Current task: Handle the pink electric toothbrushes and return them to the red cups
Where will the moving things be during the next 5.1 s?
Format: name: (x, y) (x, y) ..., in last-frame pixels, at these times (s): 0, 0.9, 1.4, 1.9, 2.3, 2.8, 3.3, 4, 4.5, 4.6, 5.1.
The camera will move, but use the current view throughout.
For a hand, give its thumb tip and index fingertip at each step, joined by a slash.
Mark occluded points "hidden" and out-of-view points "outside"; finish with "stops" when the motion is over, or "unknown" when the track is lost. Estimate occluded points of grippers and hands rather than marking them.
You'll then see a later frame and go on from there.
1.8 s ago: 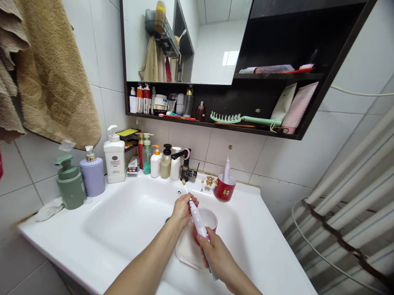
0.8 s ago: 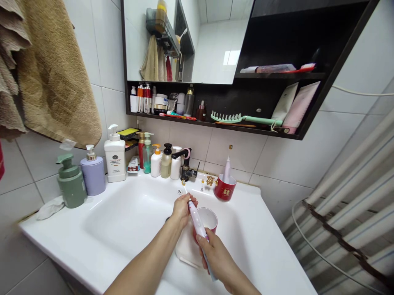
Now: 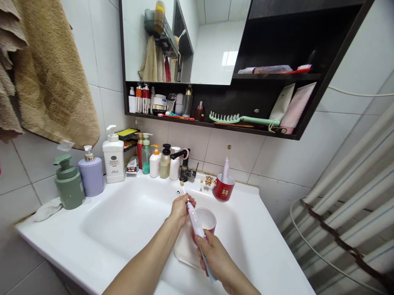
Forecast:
pink electric toothbrush with cartoon print: (199, 232) (202, 227) (202, 227) (205, 227) (200, 233) (201, 234) (202, 233) (205, 234) (204, 234) (204, 232) (211, 224)
white toothbrush head with yellow bristles: (183, 188) (196, 183) stops
white toothbrush head with yellow bristles: (201, 185) (201, 185) (197, 184) (191, 183) (178, 185) (182, 185) (186, 184) (193, 184) (195, 181) (195, 180) (208, 175)
left hand: (189, 195)/(190, 197) (196, 189)/(195, 187) (204, 189)/(203, 187) (194, 193)/(193, 193) (188, 190)/(185, 194) (190, 190)/(187, 195) (193, 190)/(192, 197) (199, 193)/(200, 200) (200, 192)/(202, 199) stops
right hand: (197, 233)/(193, 237) (198, 234)/(196, 230) (198, 234)/(197, 227) (203, 234)/(199, 232) (197, 238)/(194, 235) (197, 236)/(194, 238) (198, 234)/(196, 236) (201, 232)/(200, 239) (201, 231)/(199, 238) (200, 231)/(199, 235) (210, 214)/(205, 222)

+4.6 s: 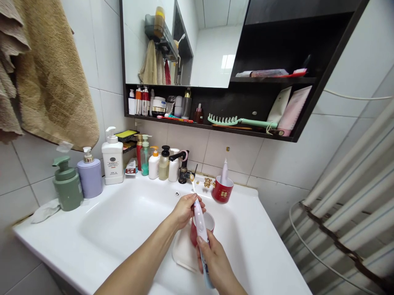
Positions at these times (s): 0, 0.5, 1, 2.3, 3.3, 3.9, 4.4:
pink electric toothbrush with cartoon print: (202, 234) (208, 226) (205, 208) (252, 183) stops
plain pink and blue electric toothbrush: (224, 174) (224, 174) (224, 174) (224, 174) (253, 199) (241, 229) (242, 234)
red cup with gold emblem and handle: (203, 229) (203, 229) (202, 236) (248, 202) stops
red cup with gold emblem and handle: (222, 189) (222, 189) (222, 189) (222, 189) (214, 201) (223, 188) (223, 188)
white toothbrush head with yellow bristles: (193, 182) (206, 177) (209, 177) (258, 161) stops
white toothbrush head with yellow bristles: (227, 153) (227, 153) (227, 153) (227, 153) (299, 165) (242, 180) (242, 183)
left hand: (198, 194)/(200, 200) (199, 196)/(201, 200) (198, 238)/(205, 235) (246, 193)/(248, 190) (209, 202)/(212, 205) (217, 180)/(219, 183) (223, 188)/(225, 188)
right hand: (197, 233)/(197, 237) (207, 216)/(203, 224) (201, 209)/(201, 214) (248, 184)/(247, 182) (257, 192)/(248, 193) (239, 213)/(237, 220) (241, 216)/(238, 222)

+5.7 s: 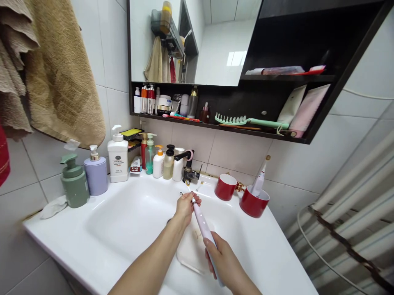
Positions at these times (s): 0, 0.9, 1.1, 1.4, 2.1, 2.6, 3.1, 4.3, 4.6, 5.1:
plain pink and blue electric toothbrush: (207, 237) (221, 234) (223, 230) (219, 230) (213, 236) (213, 237) stops
white toothbrush head with yellow bristles: (201, 186) (201, 186) (200, 185) (199, 185) (194, 185) (192, 186) (194, 185) (197, 188) stops
white toothbrush head with yellow bristles: (191, 197) (201, 196) (210, 186) (209, 189) stops
left hand: (194, 192)/(196, 195) (202, 201)/(201, 203) (209, 192)/(207, 191) (209, 186)/(209, 186) (199, 192)/(197, 194) (200, 191)/(199, 195) (203, 193)/(201, 196) (205, 195)/(205, 199) stops
right hand: (207, 238)/(202, 238) (222, 236)/(216, 231) (223, 234)/(217, 227) (220, 236)/(215, 228) (214, 243)/(208, 238) (213, 241)/(208, 240) (216, 241)/(211, 235) stops

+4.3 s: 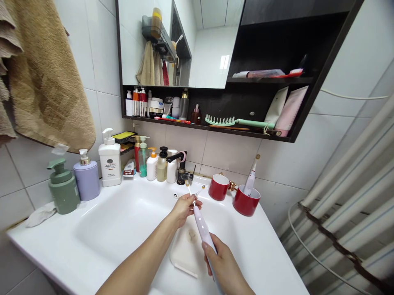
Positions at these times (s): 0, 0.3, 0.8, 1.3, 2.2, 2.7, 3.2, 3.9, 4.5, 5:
plain pink and blue electric toothbrush: (206, 238) (206, 237) (206, 237) (207, 238) (227, 175) (225, 172) (218, 175) stops
white toothbrush head with yellow bristles: (189, 188) (189, 188) (190, 189) (192, 189) (247, 138) (236, 150) (220, 152) stops
left hand: (196, 196)/(196, 199) (196, 196)/(196, 200) (198, 195)/(197, 200) (199, 197)/(199, 202) (215, 191)/(215, 189) (218, 182)/(219, 175) (218, 186)/(219, 179) (254, 184)/(227, 148) (204, 188)/(213, 216) (203, 218)/(202, 228)
right hand: (204, 242)/(200, 235) (204, 241)/(199, 234) (204, 241)/(199, 234) (204, 240)/(200, 235) (224, 173)/(222, 174) (222, 172)/(223, 170) (221, 173)/(222, 171) (246, 181)/(264, 155) unknown

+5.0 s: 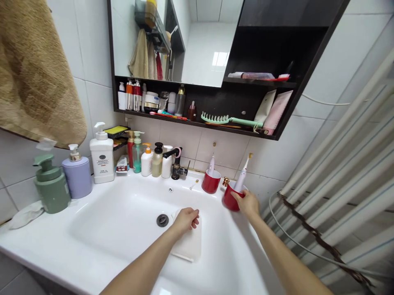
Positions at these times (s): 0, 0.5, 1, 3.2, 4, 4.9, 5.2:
pink electric toothbrush with cartoon print: (240, 181) (206, 203) (194, 192) (197, 220) (204, 219) (197, 230) (200, 230)
red cup with gold emblem and handle: (233, 197) (196, 228) (195, 219) stops
white toothbrush head with yellow bristles: (249, 160) (215, 178) (184, 150) (187, 181) (192, 179) (189, 181) (189, 181)
white toothbrush head with yellow bristles: (195, 184) (195, 184) (195, 184) (195, 184) hidden (180, 185) (183, 185)
left hand: (199, 209)/(198, 218) (211, 204)/(210, 196) (194, 175)/(193, 172) (189, 188)/(189, 190) (193, 185)/(194, 186) (184, 188)/(184, 191) (187, 190)/(187, 193)
right hand: (232, 192)/(237, 198) (196, 222)/(198, 225) (202, 219)/(201, 216) (196, 229)/(193, 230) (202, 224)/(197, 222) (197, 230)/(193, 238) (198, 229)/(197, 238)

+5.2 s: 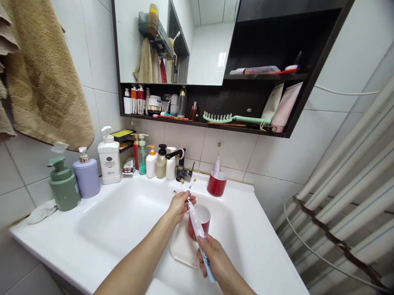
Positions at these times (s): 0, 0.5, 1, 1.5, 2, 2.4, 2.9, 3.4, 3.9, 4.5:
pink electric toothbrush with cartoon print: (199, 234) (201, 233) (201, 232) (203, 235) (203, 196) (211, 204) (249, 183) (244, 179) stops
plain pink and blue electric toothbrush: (217, 169) (217, 169) (217, 169) (217, 169) (217, 169) (217, 169) (217, 169) (221, 170) (207, 205) (193, 204)
red cup with gold emblem and handle: (200, 222) (200, 222) (200, 222) (200, 222) (199, 227) (210, 231) (245, 205) (240, 194) stops
red cup with gold emblem and handle: (216, 184) (216, 184) (216, 184) (216, 184) (216, 184) (216, 184) (216, 184) (219, 186) (201, 228) (199, 229)
white toothbrush head with yellow bristles: (219, 149) (219, 149) (219, 149) (219, 149) (219, 149) (219, 149) (219, 149) (224, 150) (215, 178) (192, 176)
white toothbrush head with yellow bristles: (183, 186) (188, 187) (190, 186) (195, 182) (213, 165) (214, 175) (255, 160) (249, 157) stops
left hand: (190, 191)/(189, 195) (194, 193)/(194, 197) (194, 193)/(196, 196) (201, 194)/(202, 198) (197, 231)/(201, 224) (205, 229)/(210, 227) (243, 200)/(248, 203) (218, 188)/(219, 186) (200, 230)/(206, 228) (197, 231)/(204, 225)
right hand: (198, 232)/(197, 242) (198, 231)/(196, 240) (201, 230)/(197, 239) (201, 226)/(196, 232) (200, 193)/(200, 192) (208, 201)/(208, 209) (245, 184)/(243, 183) (249, 175)/(249, 173) (205, 213)/(206, 205) (194, 209)/(193, 206)

